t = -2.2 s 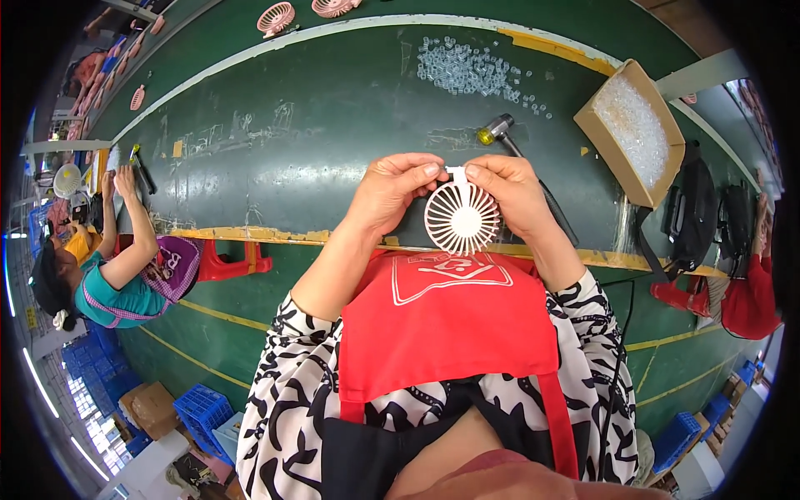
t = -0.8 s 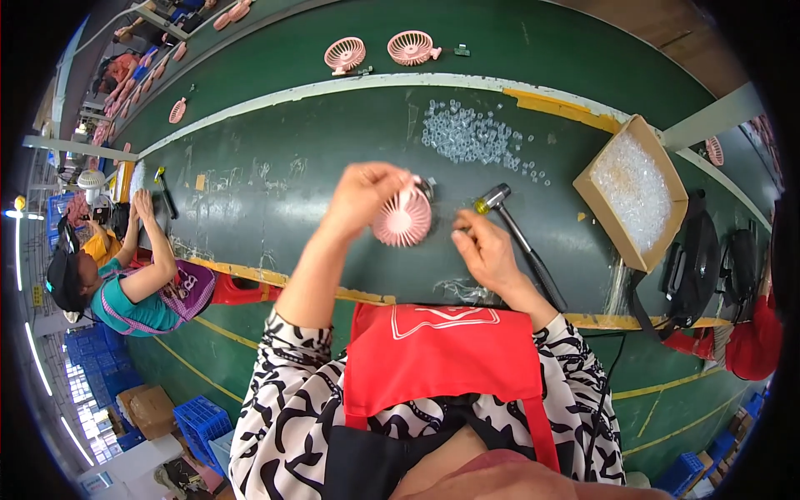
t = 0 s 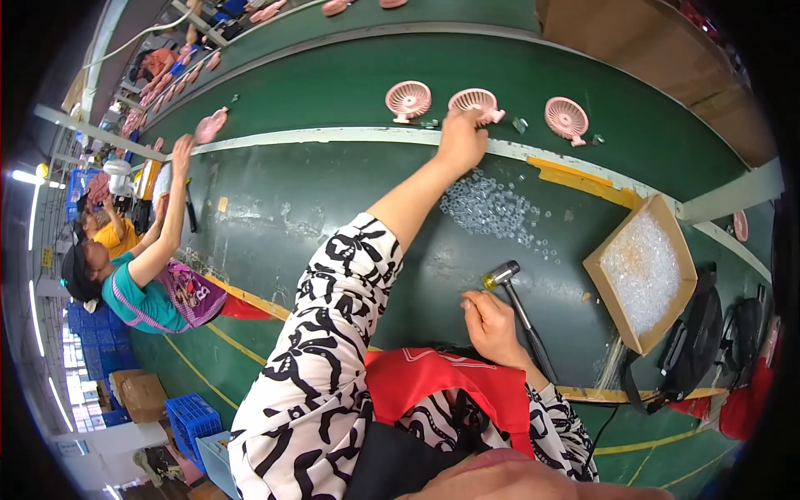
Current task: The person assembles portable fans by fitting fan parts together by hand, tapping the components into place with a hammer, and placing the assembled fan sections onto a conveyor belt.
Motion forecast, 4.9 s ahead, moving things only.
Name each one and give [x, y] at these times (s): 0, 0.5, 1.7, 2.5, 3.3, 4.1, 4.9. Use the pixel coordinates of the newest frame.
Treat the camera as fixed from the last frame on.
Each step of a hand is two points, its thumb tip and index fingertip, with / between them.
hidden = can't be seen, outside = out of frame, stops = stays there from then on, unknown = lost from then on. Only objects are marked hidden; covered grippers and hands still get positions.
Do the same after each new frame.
pink fan grille housing: [472, 105] [433, 223] [417, 257] [424, 263] [422, 338] [438, 297] [437, 300]
black mallet with yellow tip: [522, 315] [522, 315] [522, 315] [522, 315] [522, 315] [511, 305] [487, 303]
left hand: [483, 132]/[480, 111] [440, 275]/[431, 255] [428, 297]/[423, 267] [431, 298]/[434, 282] [430, 298]/[436, 308] [450, 319]/[426, 268] [454, 317]/[423, 267]
right hand: [468, 304]/[466, 296] [479, 302]/[475, 293] [441, 304]/[437, 297] [443, 306]/[438, 301] [451, 322]/[451, 322] [504, 309]/[516, 300] [490, 313]/[492, 292]

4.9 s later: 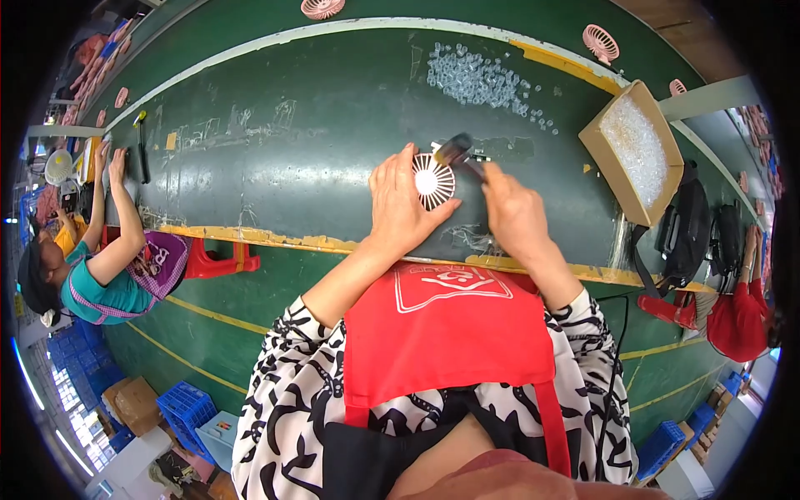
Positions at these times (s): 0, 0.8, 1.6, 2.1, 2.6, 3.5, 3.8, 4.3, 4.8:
pink fan grille housing: [429, 182] [450, 197] [484, 194] [481, 197] [479, 203] [480, 237] [480, 234] [452, 215] outside
black mallet with yellow tip: [485, 179] [540, 185] stops
left hand: [448, 203]/[410, 144] [458, 221]/[428, 157] [425, 91]/[423, 87] [422, 125]/[420, 119] [431, 121]/[431, 117] [437, 182]/[442, 174] [441, 185]/[446, 178] [425, 187]/[421, 200] [399, 33]/[391, 22]
right hand: [490, 190]/[489, 166] [468, 171]/[461, 164] [488, 178]/[487, 173] [490, 173]/[488, 169] [491, 174]/[489, 171] [464, 179]/[452, 186] [461, 182]/[452, 190] [456, 169]/[452, 167] [465, 168]/[464, 164]

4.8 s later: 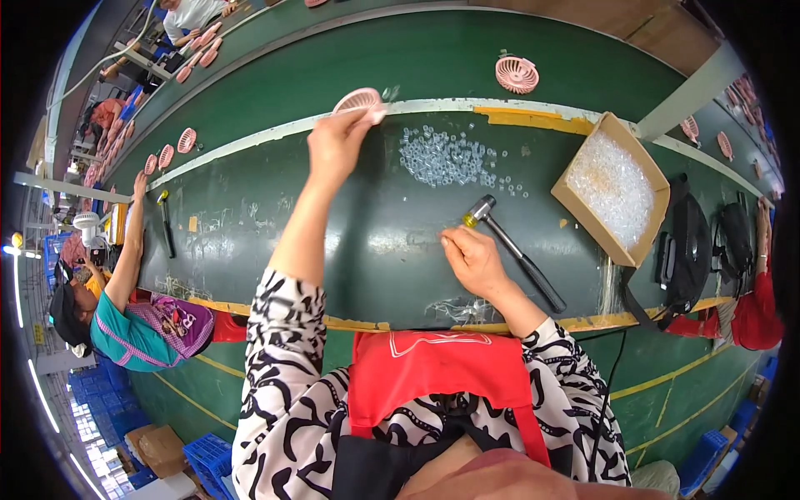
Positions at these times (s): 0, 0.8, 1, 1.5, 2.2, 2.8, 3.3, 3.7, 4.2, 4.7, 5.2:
pink fan grille housing: [358, 106] [397, 83] stops
left hand: [372, 121]/[365, 110] [408, 191]/[407, 189] [413, 183]/[412, 179] [418, 180]/[412, 179] [420, 179]/[419, 175] [429, 177]/[424, 178] [427, 180]/[425, 176] [426, 179]/[422, 178] [426, 183]/[420, 180] [421, 185]/[419, 182] [365, 156]/[366, 148]
right hand: [446, 242]/[444, 238] [447, 238]/[446, 235] [452, 239]/[450, 235] [457, 235]/[454, 232] [460, 233]/[458, 229] [469, 231]/[465, 227] [465, 228]/[462, 226] [464, 231]/[460, 228] [461, 233]/[460, 230] [456, 237]/[455, 234] [455, 239]/[454, 236]

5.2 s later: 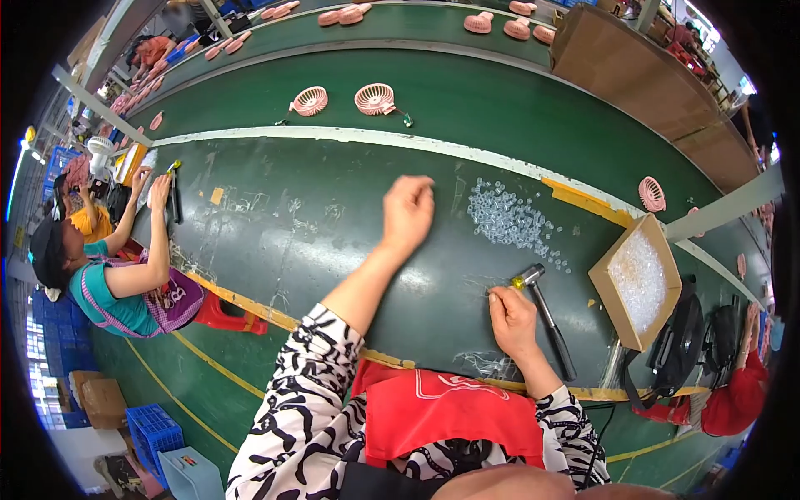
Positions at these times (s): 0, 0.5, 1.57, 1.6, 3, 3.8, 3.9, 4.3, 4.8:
pink fan grille housing: [375, 99] [395, 101] [447, 265] [450, 270] [486, 319] [476, 357] [472, 341] [473, 325] [467, 324]
black mallet with yellow tip: [549, 319] [549, 319] [549, 319] [549, 319] [549, 319] [549, 319] [545, 314] [534, 314] [595, 342]
left hand: [427, 191]/[429, 183] [399, 128]/[392, 104] [447, 295]/[446, 277] [449, 303]/[450, 285] [464, 307]/[466, 293] [486, 308]/[482, 319] [488, 296]/[479, 306] [472, 337]/[459, 280] [471, 336]/[448, 277]
right hand: [493, 296]/[492, 293] [492, 303]/[493, 299] [492, 290]/[492, 285] [491, 288]/[491, 284] [481, 314]/[477, 314] [500, 320]/[502, 318] [522, 312]/[528, 302] [530, 326]/[541, 315] [554, 338]/[563, 325]

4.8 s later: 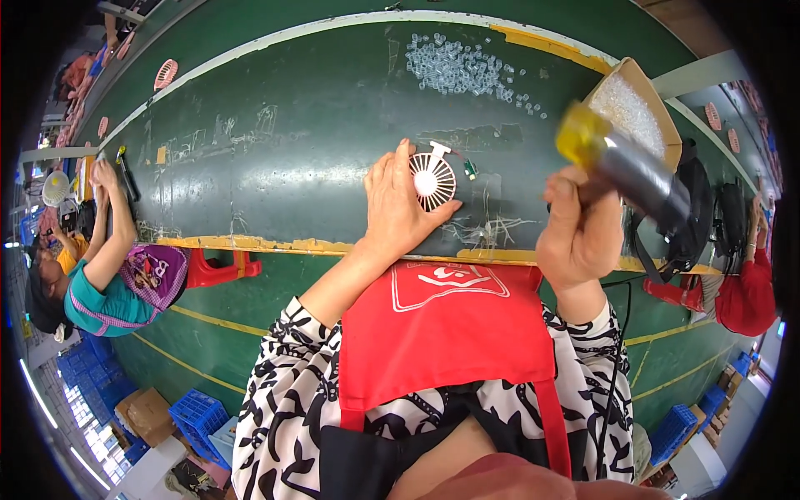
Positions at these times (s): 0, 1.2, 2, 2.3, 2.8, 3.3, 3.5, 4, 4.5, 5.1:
pink fan grille housing: [430, 181] [479, 198] [477, 210] [465, 229] [459, 229] [416, 183] [325, 36] outside stops
black mallet with yellow tip: [598, 187] [535, 183] stops
left hand: [450, 206]/[406, 141] [430, 117]/[419, 105] [434, 165]/[439, 155] [436, 175]/[441, 167] [445, 187]/[450, 181] [408, 178]/[409, 182] [345, 99]/[338, 105] [440, 79]/[426, 55] [440, 77]/[427, 58] [444, 74]/[426, 54]
right hand: [544, 185]/[551, 167] [487, 180]/[481, 178] [480, 176]/[469, 175] [463, 182]/[452, 185] [457, 187]/[451, 191] [463, 162]/[460, 157] [459, 165]/[458, 162] [465, 169]/[463, 165] [466, 167]/[461, 162] [456, 164]/[454, 160]

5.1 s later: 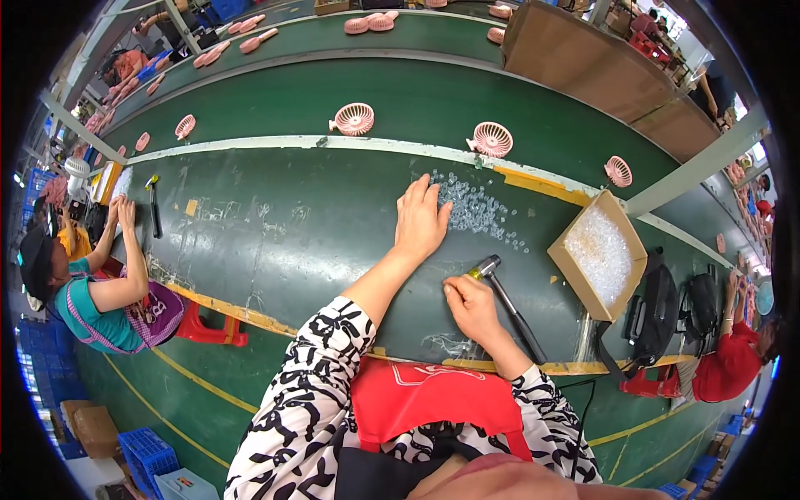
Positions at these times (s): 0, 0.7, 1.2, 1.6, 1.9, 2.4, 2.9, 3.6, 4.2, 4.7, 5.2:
right hand: [448, 287]/[447, 283] [422, 267]/[424, 265] [422, 267]/[424, 266] [422, 267]/[425, 265] [423, 267]/[426, 265] [425, 268]/[431, 242] [428, 266]/[428, 235] [430, 263]/[425, 236] [431, 261]/[423, 239] [433, 265]/[423, 244] [432, 258]/[426, 233]

